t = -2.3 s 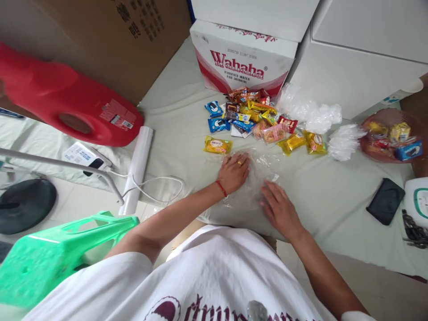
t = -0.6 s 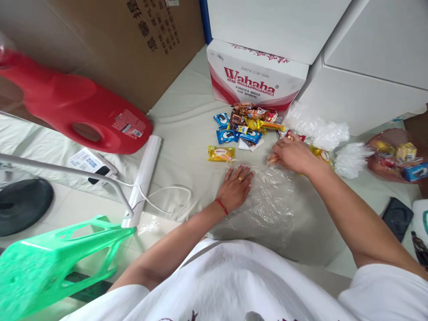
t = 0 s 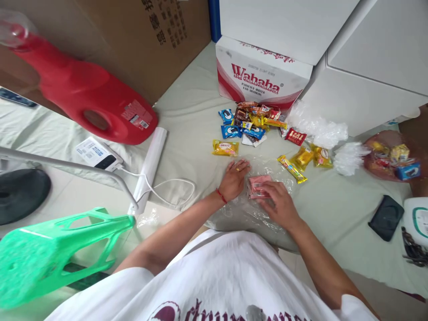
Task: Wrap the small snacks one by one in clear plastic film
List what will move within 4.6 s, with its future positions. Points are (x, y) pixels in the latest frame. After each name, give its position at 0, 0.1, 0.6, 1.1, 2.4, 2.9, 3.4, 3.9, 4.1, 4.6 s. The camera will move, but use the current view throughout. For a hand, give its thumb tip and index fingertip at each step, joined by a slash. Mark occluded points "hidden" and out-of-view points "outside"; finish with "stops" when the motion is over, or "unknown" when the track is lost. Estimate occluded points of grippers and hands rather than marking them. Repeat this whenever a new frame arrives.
clear plastic film sheet: (257, 194) (256, 194) (258, 199) (259, 201) (260, 184) (265, 177) (255, 178) (254, 181) (255, 183) (273, 186)
pink snack packets: (259, 186) (260, 186) (260, 191) (261, 189) (260, 181) (261, 181) (259, 181) (254, 181) (255, 182) (269, 184)
left hand: (240, 177)/(251, 169) (240, 178)/(251, 169) (242, 179)/(253, 169) (242, 179)/(253, 168) (230, 183)/(230, 186) (246, 181)/(255, 175) (253, 188)/(259, 185) unknown
right hand: (259, 198)/(257, 185) (267, 192)/(265, 175) (261, 196)/(259, 181) (261, 198)/(258, 181) (289, 192)/(286, 192) (274, 158)/(273, 151) (263, 177)/(262, 180) (263, 195)/(248, 189) (263, 196)/(248, 188) (282, 187)/(273, 182)

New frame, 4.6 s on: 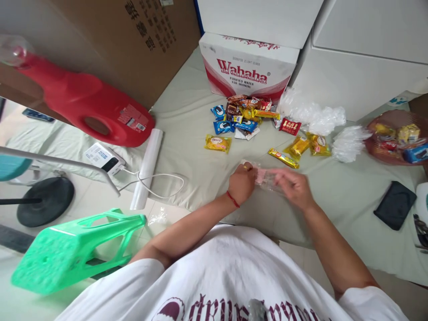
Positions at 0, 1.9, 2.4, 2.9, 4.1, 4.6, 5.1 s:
clear plastic film sheet: (263, 177) hidden (399, 137) stops
pink snack packets: (262, 176) hidden (399, 139) stops
clear plastic film sheet: hidden hidden (289, 103) (274, 158) (248, 190) (255, 189) (271, 186)
folded wad of plastic film: hidden hidden (289, 103) (274, 156) (273, 142) stops
left hand: (254, 173)/(257, 177) (226, 201)/(232, 194) (220, 198)/(226, 195) (236, 178)/(244, 185) (239, 176)/(233, 176) (252, 187)/(248, 184) (234, 179)/(230, 178)

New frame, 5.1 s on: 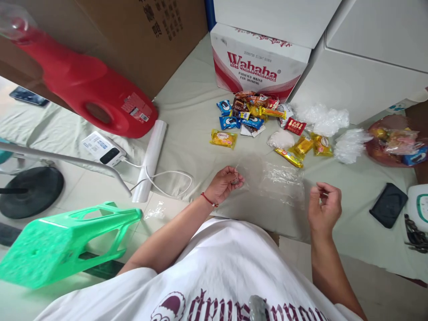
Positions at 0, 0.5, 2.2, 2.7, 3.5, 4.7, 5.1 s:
clear plastic film sheet: (278, 183) (259, 185) (270, 173) (267, 179) (250, 172) (256, 185) (252, 185)
left hand: (241, 174)/(236, 174) (231, 188)/(224, 184) (260, 166)/(257, 169) (260, 172)/(256, 175) (217, 186)/(211, 183) unknown
right hand: (305, 187)/(309, 183) (275, 162)/(271, 159) (274, 161)/(280, 164) (272, 162)/(276, 165) (243, 188)/(237, 177) (220, 217)/(213, 213) (286, 162)/(288, 151)

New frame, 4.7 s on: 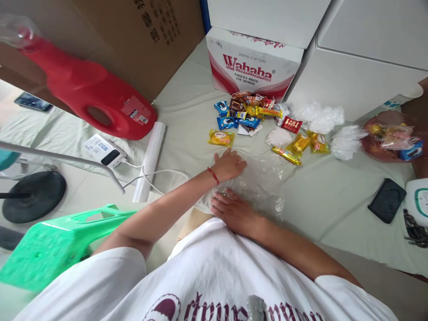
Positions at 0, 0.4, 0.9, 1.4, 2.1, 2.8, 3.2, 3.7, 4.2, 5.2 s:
clear plastic film sheet: (254, 183) (251, 184) (255, 178) (253, 180) (250, 183) (248, 185) (246, 186) (245, 185) (247, 182) (244, 173)
long yellow snack bar: (286, 155) (282, 153) (273, 108) (268, 152) (249, 181) (243, 190) (244, 190) (239, 179) (243, 184) (243, 184)
long yellow snack bar: (270, 112) (270, 112) (266, 109) (264, 145) (252, 177) (245, 173) (244, 179) (238, 171) (243, 171) (243, 171)
dark brown snack bar: hidden hidden hidden hidden (238, 109) (241, 182) (243, 185) (238, 174) (243, 177) (243, 177)
right hand: (219, 215)/(212, 212) (283, 160)/(285, 149) (279, 117)/(281, 109) (269, 152)/(267, 143) (238, 114)/(239, 114) (250, 193)/(248, 183) (245, 194)/(247, 179) (241, 182)/(242, 169) (284, 163)/(282, 154) (261, 204)/(262, 191)

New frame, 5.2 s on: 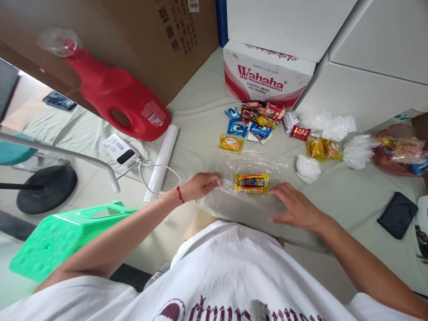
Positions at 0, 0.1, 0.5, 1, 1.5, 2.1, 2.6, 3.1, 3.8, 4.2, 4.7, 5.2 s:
clear plastic film sheet: (253, 178) (252, 178) (250, 173) (251, 171) (247, 178) (246, 183) (255, 183) (260, 184) (242, 182) (275, 184) (356, 157) (415, 137)
long yellow snack bar: (251, 189) (251, 189) (251, 189) (255, 187) (249, 187) (244, 189) (250, 190) (256, 190) (244, 186) (280, 185) (350, 159) (406, 138)
long yellow snack bar: (251, 177) (251, 177) (251, 177) (255, 175) (252, 175) (251, 176) (255, 177) (253, 176) (245, 177) (265, 185) (345, 161) (427, 135)
dark brown snack bar: (251, 183) (251, 183) (251, 183) (257, 181) (248, 180) (244, 182) (250, 183) (257, 183) (244, 181) (272, 183) (349, 158) (417, 136)
left hand: (221, 182)/(220, 188) (220, 180)/(220, 186) (215, 165)/(210, 161) (244, 186)/(249, 181) (232, 180)/(239, 180) (228, 174)/(224, 172) (244, 178)/(246, 180) (249, 185)/(255, 186) (239, 182)/(238, 175) (268, 213)/(280, 214) (236, 197)/(243, 196) (238, 197)/(243, 196)
right hand: (269, 211)/(270, 198) (271, 209)/(269, 201) (279, 176)/(280, 178) (256, 157)/(256, 155) (257, 189)/(242, 185) (254, 196)/(241, 181) (253, 194)/(242, 190) (274, 180)/(272, 180) (253, 182)/(248, 180) (283, 194)/(280, 189) unknown

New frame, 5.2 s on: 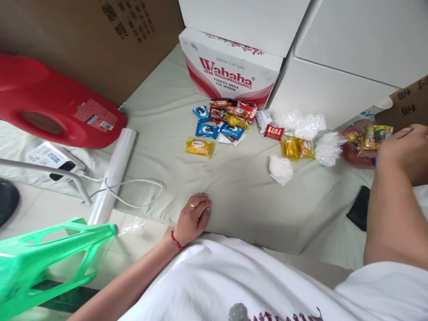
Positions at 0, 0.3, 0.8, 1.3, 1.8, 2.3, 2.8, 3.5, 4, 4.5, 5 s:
clear plastic film sheet: (377, 136) (367, 143) stops
clear plastic film sheet: hidden hidden (296, 121) (224, 182) (216, 180) (226, 188) (236, 186) (224, 195) (237, 187) (238, 185) (242, 191)
left hand: (207, 208)/(214, 206) (205, 210)/(212, 210) (200, 211)/(206, 213) (223, 187)/(224, 182) (216, 188)/(220, 184) (219, 195)/(221, 188) (231, 191)/(227, 190) (213, 176)/(209, 181) (201, 168)/(198, 173) (197, 174)/(199, 173) (213, 201)/(206, 180)
right hand: (397, 127)/(394, 127) (296, 151)/(295, 145) (301, 114)/(303, 110) (229, 180)/(230, 179) (231, 189)/(227, 188) (241, 184)/(243, 183) (242, 184)/(246, 184) (240, 188)/(241, 185) (270, 194)/(272, 191) (209, 194)/(210, 198) (208, 194)/(215, 193)

